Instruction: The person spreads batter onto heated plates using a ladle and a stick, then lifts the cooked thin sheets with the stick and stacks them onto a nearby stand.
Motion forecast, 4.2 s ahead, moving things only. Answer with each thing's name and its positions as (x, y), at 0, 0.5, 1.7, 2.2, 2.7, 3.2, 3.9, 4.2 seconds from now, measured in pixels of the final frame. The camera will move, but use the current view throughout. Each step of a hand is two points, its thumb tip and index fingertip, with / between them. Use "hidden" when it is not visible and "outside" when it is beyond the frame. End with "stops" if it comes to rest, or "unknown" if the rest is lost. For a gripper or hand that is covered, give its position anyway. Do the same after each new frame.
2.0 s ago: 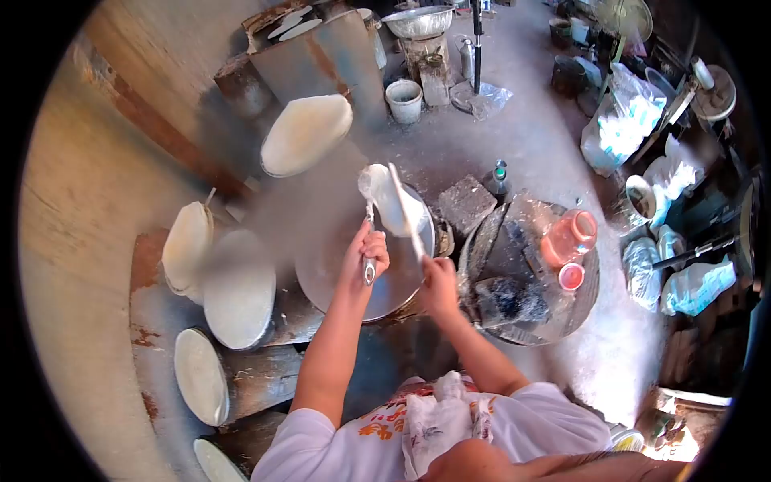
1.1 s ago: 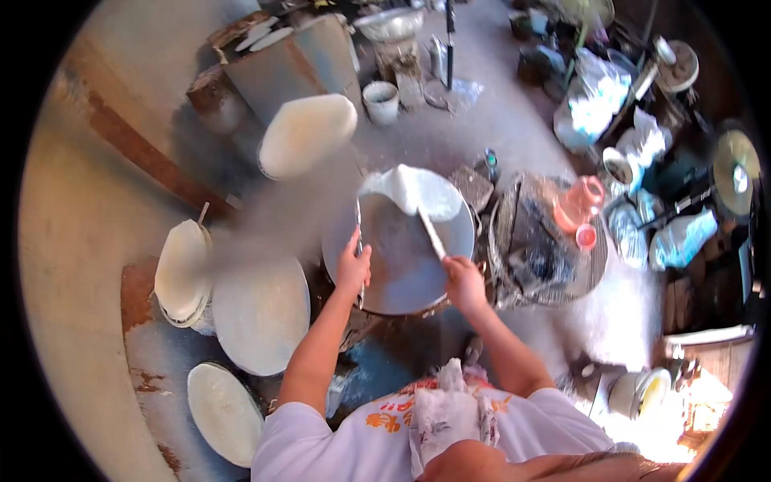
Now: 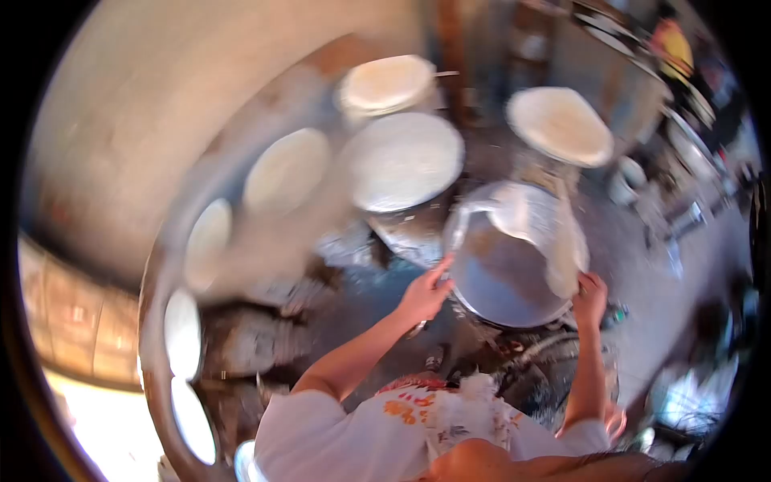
metal ladle: (459, 239) (484, 260) (456, 292) (382, 240) (302, 245) (366, 256) (516, 268) (551, 263)
long flat wooden stick: (571, 247) (548, 224) (549, 281) (440, 247) (478, 304) (514, 319) (554, 323) (553, 286)
left hand: (454, 279)/(452, 252) (463, 313)/(461, 285) (441, 331)/(438, 302) (366, 273)/(377, 243) (287, 249)/(273, 270) (346, 305)/(360, 255) (496, 325)/(504, 281) (538, 294)/(546, 269)
right hand: (578, 287)/(574, 274) (571, 269)/(564, 254) (568, 317)/(562, 305) (434, 294)/(442, 285) (449, 320)/(460, 315) (494, 354)/(502, 343) (548, 351)/(556, 336) (543, 343)/(552, 328)

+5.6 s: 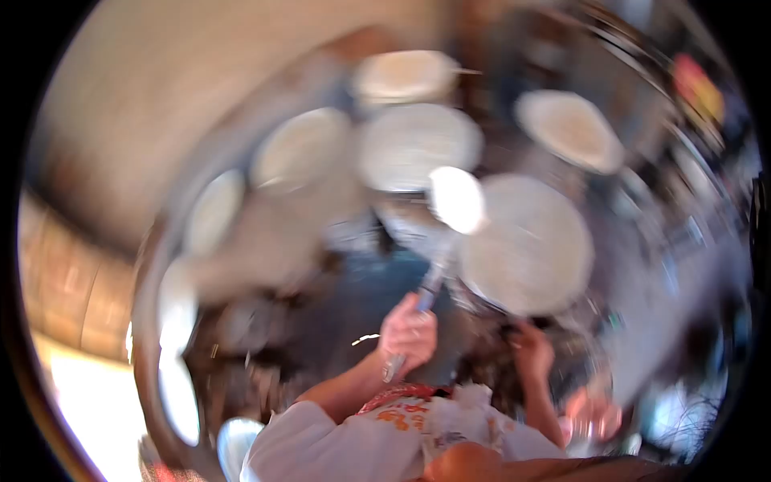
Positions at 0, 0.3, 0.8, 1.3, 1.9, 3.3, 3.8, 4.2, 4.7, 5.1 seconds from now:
metal ladle: (438, 265) (217, 392) (251, 425) (261, 437) stops
long flat wooden stick: (496, 313) (304, 342) (218, 247) (215, 240) (196, 207) (315, 142) (338, 69) (434, 26) (469, 53) (361, 151)
thin round cooked sheet: (214, 213) (214, 213) (214, 213) (214, 213) (211, 195) (313, 154) (319, 113) (381, 61) (417, 78) (417, 78)
thin round sheet with curled edge: (301, 151) (301, 151) (301, 151) (301, 151) (301, 151) (311, 156) (317, 114) (380, 62) hidden hidden
left hand: (406, 295)/(394, 328) (217, 428)/(232, 446) (236, 422)/(236, 418) (178, 343)/(179, 344) (196, 221)/(194, 218) (287, 184)/(285, 179) (279, 95)/(275, 94) (376, 10)/(377, 5) (325, 105)/(327, 101) (274, 291)/(271, 290)
right hand: (521, 335)/(522, 327) (357, 356)/(351, 346) (234, 245)/(231, 241) (233, 224)/(231, 223) (211, 193)/(209, 192) (333, 170)/(331, 165) (342, 99)/(348, 104) (404, 62)/(409, 64) (458, 79)/(462, 80) (358, 149)/(363, 154)

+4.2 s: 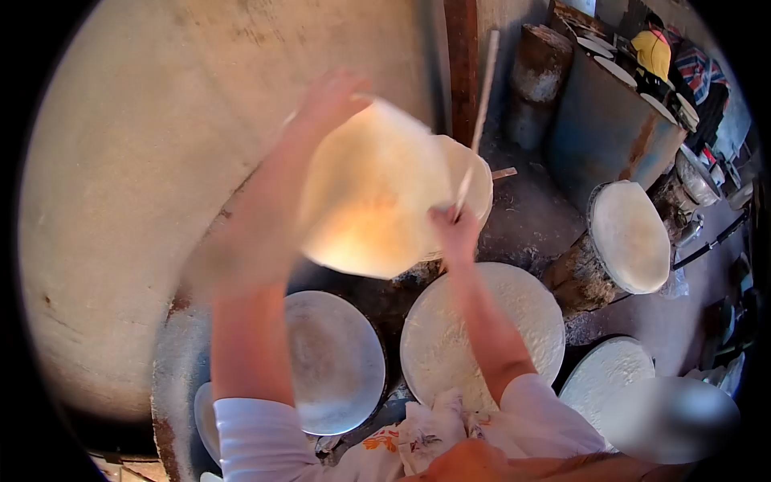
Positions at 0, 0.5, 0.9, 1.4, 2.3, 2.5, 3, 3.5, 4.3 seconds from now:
long flat wooden stick: (477, 133) (493, 143) (416, 404) outside outside outside outside outside hidden
thin round cooked sheet: (371, 190) (423, 198) (423, 198) hidden hidden hidden hidden hidden hidden
left hand: (366, 108)/(362, 91) (322, 338)/(321, 326) outside outside outside outside outside unknown
right hand: (433, 214)/(442, 217) (482, 190)/(487, 189) (385, 362)/(392, 363) outside outside outside outside outside unknown

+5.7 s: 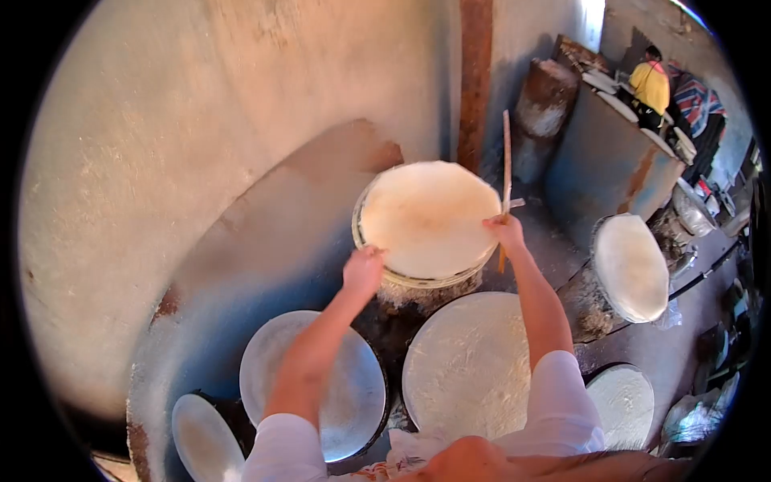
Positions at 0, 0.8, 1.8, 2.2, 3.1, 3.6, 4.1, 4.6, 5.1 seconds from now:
long flat wooden stick: (506, 181) (277, 382) hidden hidden hidden hidden hidden hidden hidden
right hand: (485, 221)/(492, 222) (349, 436)/(337, 430) unknown

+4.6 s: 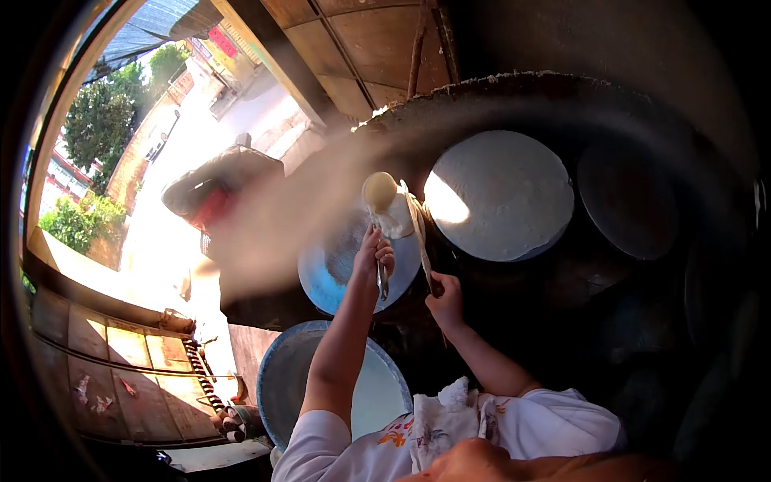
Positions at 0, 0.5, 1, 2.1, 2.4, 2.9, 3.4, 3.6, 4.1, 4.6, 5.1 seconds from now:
metal ladle: (378, 231) (344, 227) (310, 267) (319, 285) (333, 277) (326, 290) (299, 321) (285, 318) (300, 298) (264, 371) (252, 410)
long flat wooden stick: (422, 247) (383, 220) (391, 226) (344, 235) (345, 217) (333, 240) (350, 246) (343, 235) (381, 245) (323, 318) (368, 307)
left hand: (374, 230)/(372, 223) (339, 218)/(338, 212) (302, 252)/(302, 260) (319, 304)/(341, 324) (335, 295)/(348, 311) (327, 309)/(339, 322) (297, 344)/(294, 330) (289, 343)/(290, 329) (295, 315)/(304, 333) (261, 375)/(266, 396) (251, 418)/(257, 440)
right hand: (427, 295)/(428, 276) (412, 263)/(405, 251) (414, 267)/(406, 257) (382, 238)/(371, 239) (386, 219)/(376, 220) (378, 232)/(368, 234) (393, 220)/(377, 225) (393, 219)/(379, 222) (426, 220)/(414, 223) (346, 331)/(345, 323) (368, 330)/(370, 322)

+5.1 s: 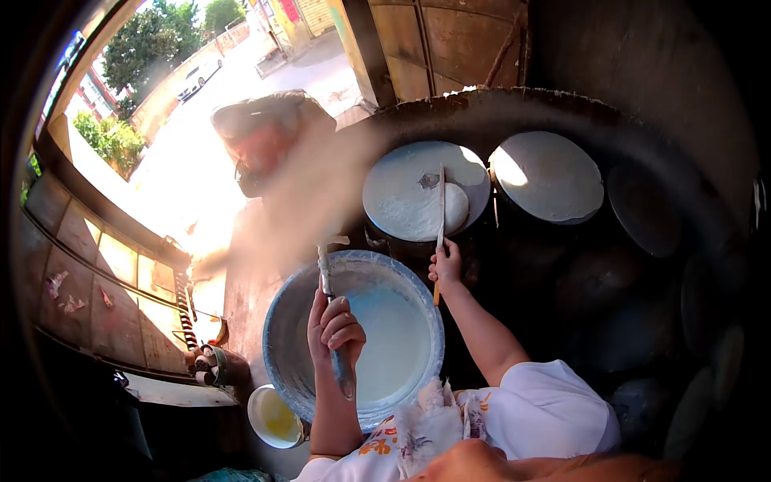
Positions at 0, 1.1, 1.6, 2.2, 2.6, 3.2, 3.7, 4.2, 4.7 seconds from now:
metal ladle: (325, 277) (445, 184) (438, 160) (419, 175) (439, 187) (561, 134) (689, 212) (675, 206) (659, 186)
long flat wooden stick: (441, 227) (472, 176) (492, 182) (497, 194) (454, 185) (487, 296) (678, 259) (685, 241) (680, 216)
left hand: (320, 287)/(321, 313) (435, 190)/(439, 203) (435, 162)/(437, 177) (416, 172)/(417, 182) (430, 187)/(430, 199) (551, 123)/(556, 140) (686, 207)/(683, 209) (677, 208)/(676, 202) (652, 195)/(657, 188)
right hand: (435, 248)/(437, 243) (495, 201)/(490, 192) (511, 215)/(507, 205) (508, 221)/(505, 213) (482, 211)/(479, 199) (518, 303)/(511, 290) (668, 278)/(671, 275) (669, 268)/(675, 260) (672, 252)/(676, 243)

